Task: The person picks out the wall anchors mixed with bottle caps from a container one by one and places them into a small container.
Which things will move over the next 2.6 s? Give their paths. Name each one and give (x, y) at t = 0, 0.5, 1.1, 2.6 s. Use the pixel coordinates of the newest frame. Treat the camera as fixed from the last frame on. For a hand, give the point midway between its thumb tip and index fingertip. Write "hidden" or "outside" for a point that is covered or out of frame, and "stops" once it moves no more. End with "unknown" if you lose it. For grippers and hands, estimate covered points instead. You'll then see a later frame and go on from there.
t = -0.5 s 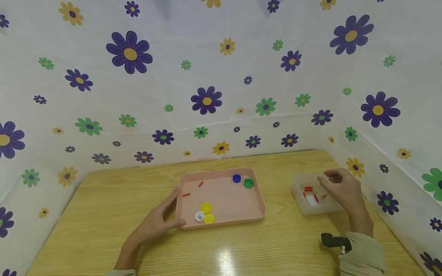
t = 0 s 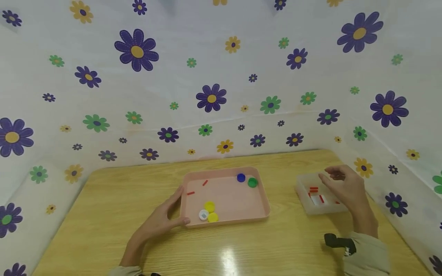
right hand: (321, 172) (302, 169) (275, 172) (218, 178)

